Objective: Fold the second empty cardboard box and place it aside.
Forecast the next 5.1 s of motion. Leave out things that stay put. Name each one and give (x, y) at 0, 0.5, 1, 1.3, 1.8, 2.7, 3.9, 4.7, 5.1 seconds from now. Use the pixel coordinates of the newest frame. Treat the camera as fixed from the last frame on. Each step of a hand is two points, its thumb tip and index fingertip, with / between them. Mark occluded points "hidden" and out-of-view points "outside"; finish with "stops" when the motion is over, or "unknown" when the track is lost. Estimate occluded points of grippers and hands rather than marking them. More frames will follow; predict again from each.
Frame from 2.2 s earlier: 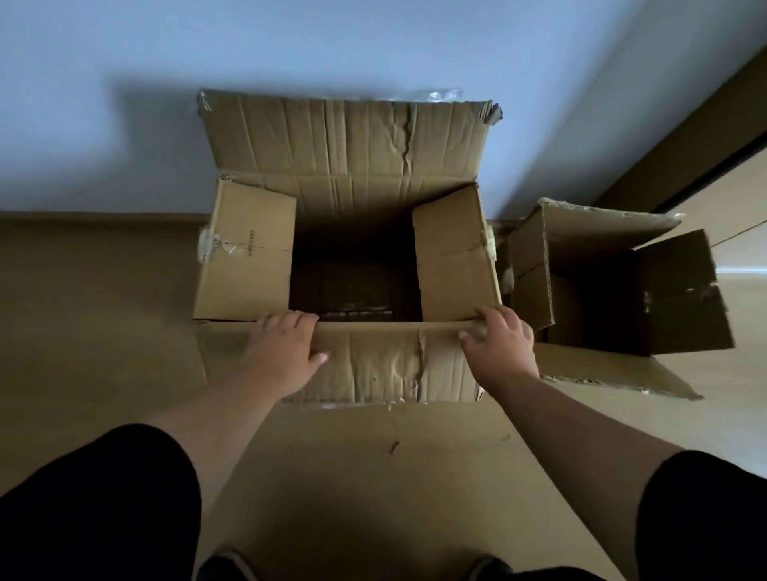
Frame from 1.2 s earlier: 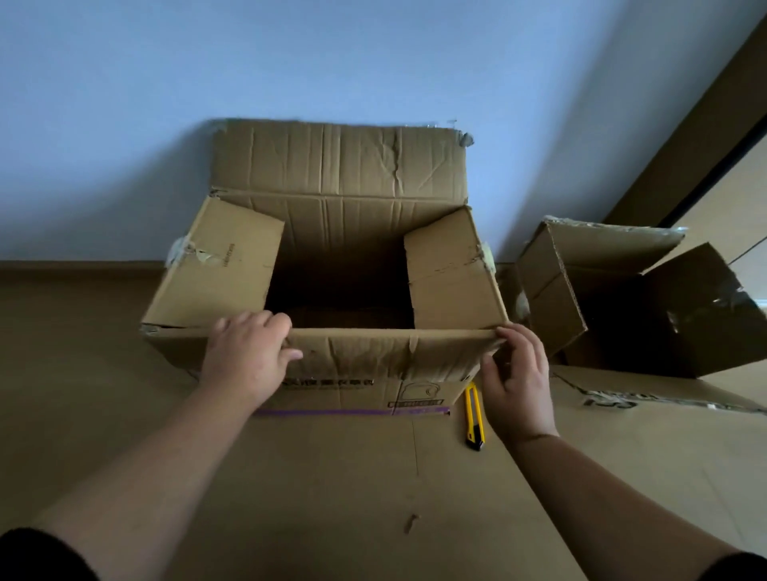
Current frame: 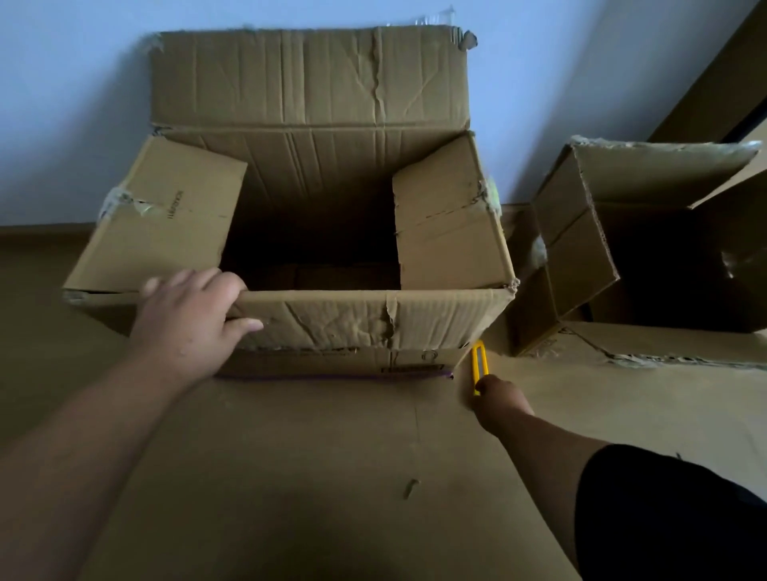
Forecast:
large cardboard box with purple stripe: (309, 222) (321, 233) (333, 230) (323, 230) (293, 242) (295, 259) (309, 302) (291, 202) (305, 342)
yellow utility knife: (481, 368) (481, 365) (485, 361) (505, 317) (493, 179) (337, 248) (515, 217) (564, 205) (547, 309)
scrap of clear tape: hidden hidden hidden hidden (535, 103) (320, 229) (547, 139) (565, 128) (571, 266)
left hand: (260, 317)/(241, 299) (253, 316)/(231, 297) (261, 322)/(234, 307) (259, 328)/(243, 301) (227, 298)/(231, 298) (113, 270)/(90, 270) (87, 328)/(83, 302) (60, 280)/(54, 296) (120, 414)/(123, 385)
right hand: (479, 397)/(477, 390) (483, 392)/(480, 386) (479, 379)/(485, 390) (487, 336)/(482, 327) (484, 216)/(504, 242) (392, 269)/(400, 245) (494, 275)/(521, 274) (518, 260)/(540, 220) (529, 318)/(513, 333)

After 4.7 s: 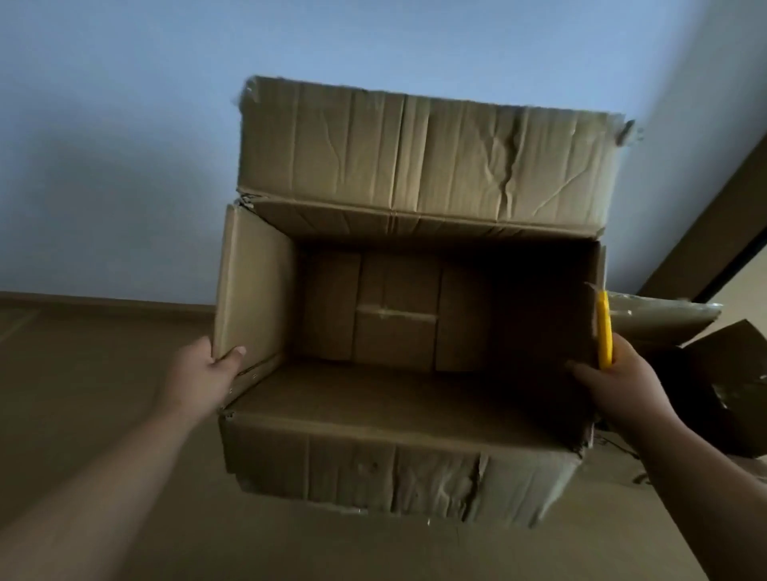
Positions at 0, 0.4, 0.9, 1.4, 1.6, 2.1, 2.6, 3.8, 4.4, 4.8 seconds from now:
large cardboard box with purple stripe: (413, 311) (393, 417) (405, 421) (415, 425) (428, 379) (419, 348) (410, 445) (399, 417) (414, 402) (400, 379)
yellow utility knife: (604, 333) (590, 405) hidden hidden hidden (598, 389) (583, 490) (581, 450) (579, 441) (550, 447)
scrap of clear tape: (592, 287) (601, 378) hidden hidden hidden (615, 385) hidden (620, 434) (613, 439) (580, 424)
left hand: (243, 345)/(233, 356) (233, 464)/(237, 439) (221, 361)/(248, 407) (266, 400)/(276, 395) (264, 387)/(279, 355) (270, 438)/(271, 385) (262, 488)/(265, 452) (250, 532)/(244, 518) (268, 485)/(262, 489) (268, 484)/(256, 492)
right hand: (566, 367)/(579, 342) (573, 416)/(558, 429) (568, 440)/(562, 459) (567, 437)/(567, 451) (591, 395)/(583, 410) (570, 413)/(548, 434) (557, 508)/(546, 540) (558, 466)/(548, 463) (548, 454)/(548, 452) (526, 464)/(523, 447)

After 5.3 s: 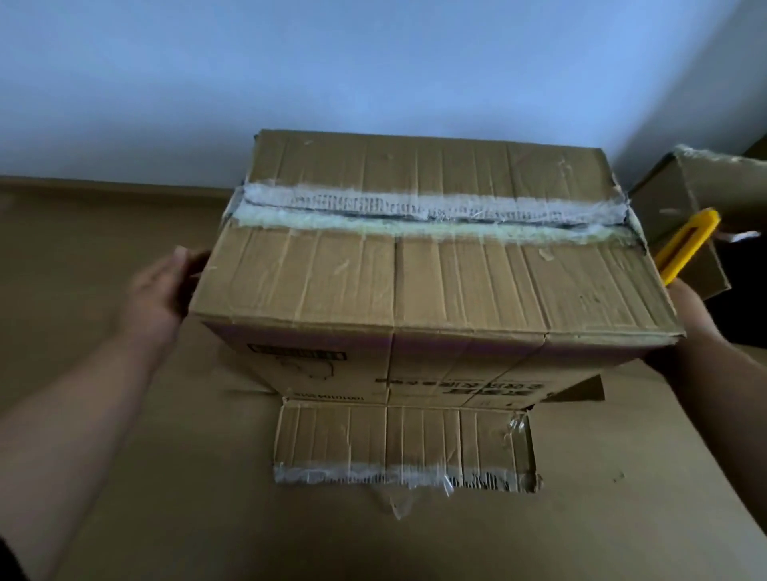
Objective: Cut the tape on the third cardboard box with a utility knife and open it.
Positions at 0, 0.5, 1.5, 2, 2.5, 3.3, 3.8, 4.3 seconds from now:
large cardboard box with purple stripe: (425, 294) (428, 312) (376, 328) stops
yellow utility knife: (686, 249) (682, 220) (623, 341) (613, 345) (608, 347) (700, 291) (725, 303) (663, 285)
scrap of clear tape: (741, 236) (765, 165) (538, 295) (588, 290) (579, 291) (535, 268) hidden hidden
left hand: (189, 256)/(212, 262) (275, 256)/(235, 199) (538, 337)/(503, 263) (552, 324)/(536, 263) (543, 330)/(535, 324) (475, 274)/(478, 269) unknown
right hand: (625, 260)/(620, 271) (636, 234)/(626, 231) (657, 376)/(622, 336) (641, 363)/(647, 378) (625, 364)/(628, 372) (740, 310)/(721, 341) (742, 311)/(746, 332) (682, 300)/(668, 266)

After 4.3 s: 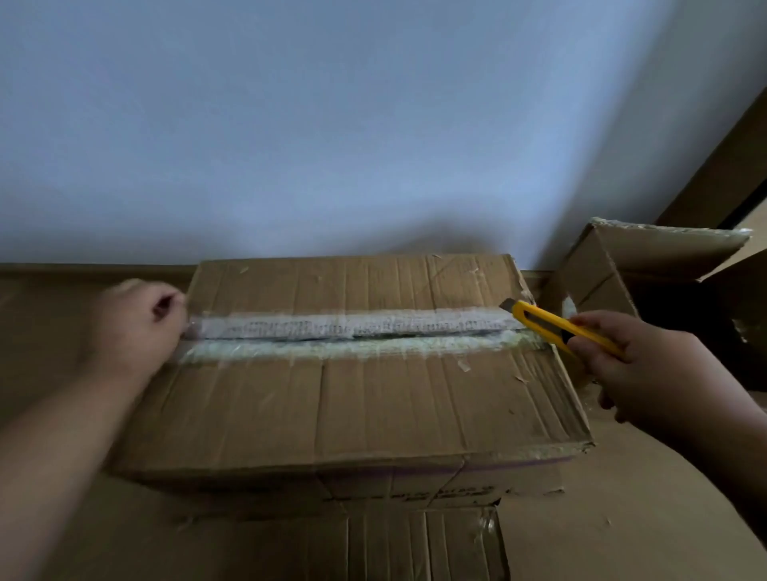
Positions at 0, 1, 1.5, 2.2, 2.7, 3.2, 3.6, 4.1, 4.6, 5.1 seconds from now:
yellow utility knife: (561, 331) (563, 328) (574, 338) (545, 341) (574, 394) (507, 350) (285, 346) (109, 353) (115, 345) (108, 378)
scrap of clear tape: hidden hidden hidden (417, 293) (416, 292) (372, 290) (202, 299) hidden hidden hidden
left hand: (185, 295)/(182, 305) (338, 312)/(329, 330) (437, 354)/(443, 343) (455, 363)/(455, 313) (453, 366)/(451, 314) (362, 332)/(364, 327) (176, 322)/(187, 309) (146, 315)/(151, 335) (163, 296)/(194, 310) (165, 299)/(191, 311)
right hand: (572, 341)/(564, 316) (576, 343)/(564, 309) (584, 358)/(575, 316) (571, 372)/(551, 310) (592, 424)/(564, 361) (511, 379)/(497, 320) (292, 371)/(277, 310) (116, 367)/(122, 366) (109, 357)/(115, 332) (98, 425)/(119, 374)

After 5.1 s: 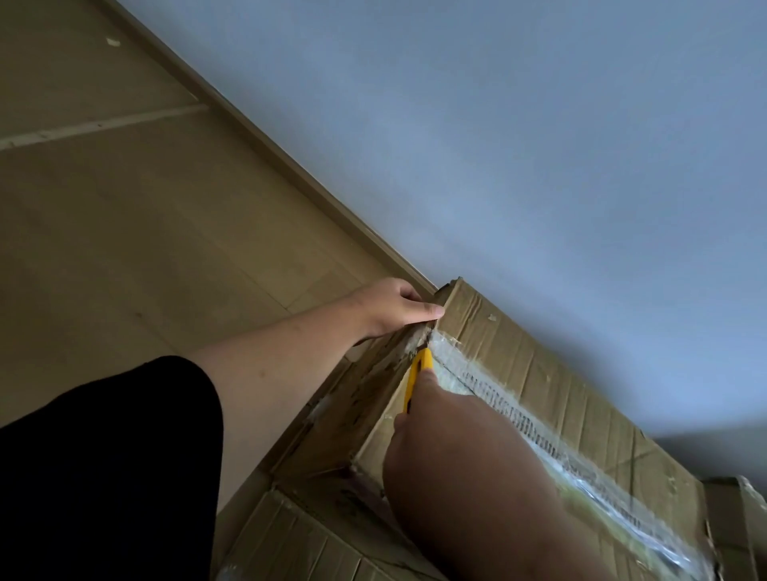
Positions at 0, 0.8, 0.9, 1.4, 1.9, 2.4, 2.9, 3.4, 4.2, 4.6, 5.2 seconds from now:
yellow utility knife: (418, 375) (503, 381) (497, 380) (478, 380) (481, 390) (468, 382) (508, 415) (571, 469) (697, 576) outside outside
scrap of clear tape: hidden hidden hidden hidden hidden hidden hidden hidden (572, 374) (602, 395) (632, 431)
left hand: (453, 309)/(428, 315) (464, 316)/(434, 316) (467, 324)/(434, 319) (453, 320)/(434, 324) (443, 318)/(432, 319) (439, 318)/(430, 324) (446, 323)/(438, 323) (452, 325)/(442, 286) (578, 474)/(560, 400) (601, 487)/(599, 422) (630, 531)/(625, 458)
right hand: (403, 425)/(414, 370) (533, 419)/(514, 381) (527, 416)/(510, 376) (513, 412)/(494, 371) (512, 425)/(496, 383) (502, 415)/(490, 368) (554, 451)/(533, 390) (623, 502)/(593, 437) outside/(722, 545) outside outside

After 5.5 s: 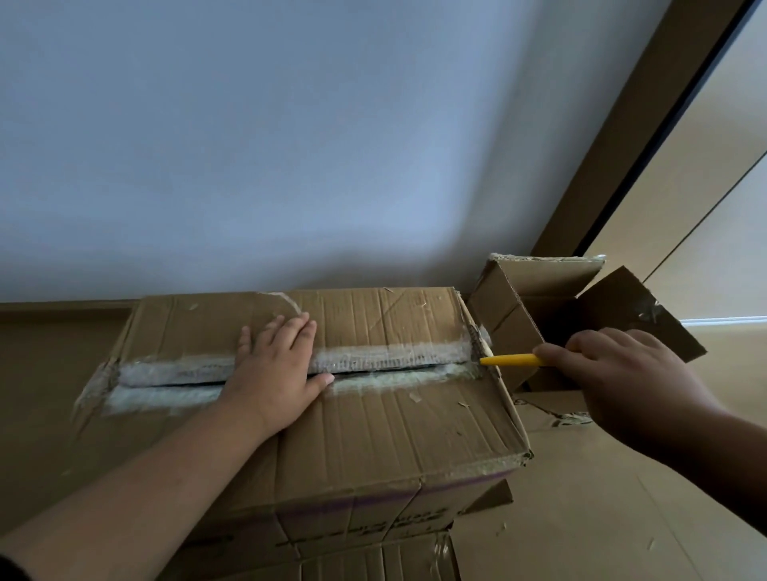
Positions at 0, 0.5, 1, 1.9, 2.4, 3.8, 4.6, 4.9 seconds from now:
yellow utility knife: (515, 361) (399, 383) (318, 387) (504, 374) (532, 366) (430, 387) (390, 368) (376, 388)
scrap of clear tape: (283, 298) (288, 300) (250, 306) (253, 307) (253, 309) hidden hidden hidden
left hand: (333, 366)/(312, 311) (307, 371)/(304, 325) (264, 383)/(258, 339) (266, 379)/(264, 351) (261, 376)/(263, 359) (259, 362)/(255, 367) (68, 445)/(68, 453) (68, 405)/(79, 386)
right hand: (594, 385)/(550, 347) (449, 424)/(421, 374) (377, 417)/(343, 374) (562, 425)/(531, 370) (599, 399)/(562, 355) (444, 400)/(460, 421) (409, 391)/(399, 373) (394, 410)/(385, 397)

